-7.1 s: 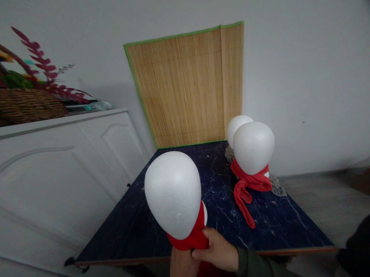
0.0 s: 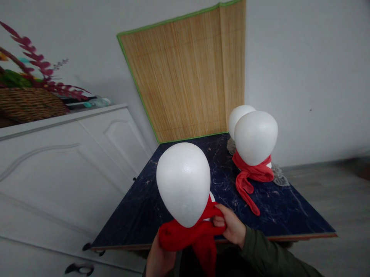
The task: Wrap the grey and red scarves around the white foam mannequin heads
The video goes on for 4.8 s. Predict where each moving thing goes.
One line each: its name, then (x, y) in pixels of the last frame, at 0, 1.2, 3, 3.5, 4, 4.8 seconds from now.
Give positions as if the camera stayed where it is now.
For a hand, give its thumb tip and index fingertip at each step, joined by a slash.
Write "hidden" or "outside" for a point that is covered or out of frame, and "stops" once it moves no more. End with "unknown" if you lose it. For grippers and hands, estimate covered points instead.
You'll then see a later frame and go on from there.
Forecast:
white foam mannequin head: (184, 186) (281, 180) (278, 183) (258, 189) (240, 194) (200, 150)
deep red scarf: (195, 233) (268, 228) (270, 230) (272, 237) (275, 245) (187, 190)
left hand: (164, 224)/(177, 226) (261, 229)/(251, 194) (213, 205)/(213, 195) (216, 206)/(215, 194) (245, 232)/(243, 212) (163, 172)/(166, 171)
right hand: (213, 206)/(217, 212) (292, 215)/(282, 204) (291, 200)/(286, 195) unknown

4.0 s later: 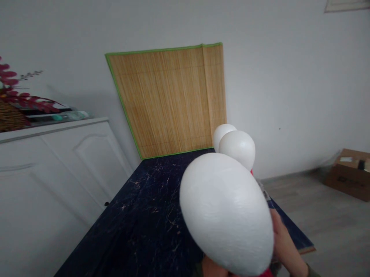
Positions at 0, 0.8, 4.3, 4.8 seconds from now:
white foam mannequin head: (227, 215) (185, 168) (184, 169) (192, 164)
deep red scarf: (266, 273) (171, 215) hidden hidden
left hand: (235, 261)/(232, 236) (145, 195)/(148, 193) unknown
right hand: (261, 220)/(260, 214) (200, 190)/(198, 193) (201, 187)/(198, 193) (202, 185)/(198, 188)

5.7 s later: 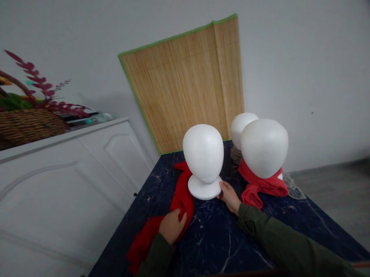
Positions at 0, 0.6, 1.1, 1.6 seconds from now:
white foam mannequin head: (203, 159) (152, 160) (153, 161) (157, 159)
left hand: (184, 213)/(181, 219) (184, 214)/(183, 217) (183, 213)/(183, 216) (182, 209)/(180, 208)
right hand: (218, 181)/(216, 182) (167, 171)/(168, 171) (167, 171)/(168, 170) (238, 198)/(232, 191)

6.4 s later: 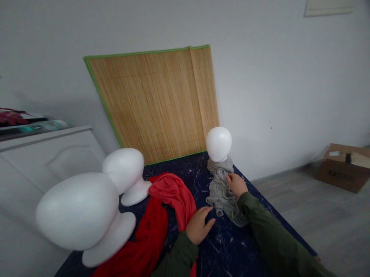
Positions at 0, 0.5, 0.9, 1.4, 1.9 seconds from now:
white foam mannequin head: (219, 145) (219, 145) (219, 145) (212, 145) (210, 148)
grey scarf: (223, 189) (220, 193) (221, 193) (220, 191) (215, 194)
left hand: (214, 218)/(214, 207) (213, 220)/(214, 208) (213, 219)/(214, 208) (213, 221)/(214, 209) (203, 210)/(198, 196)
right hand: (225, 177)/(226, 179) (214, 183)/(214, 184) (220, 166)/(233, 166) (217, 164)/(226, 163) (217, 171)/(216, 170)

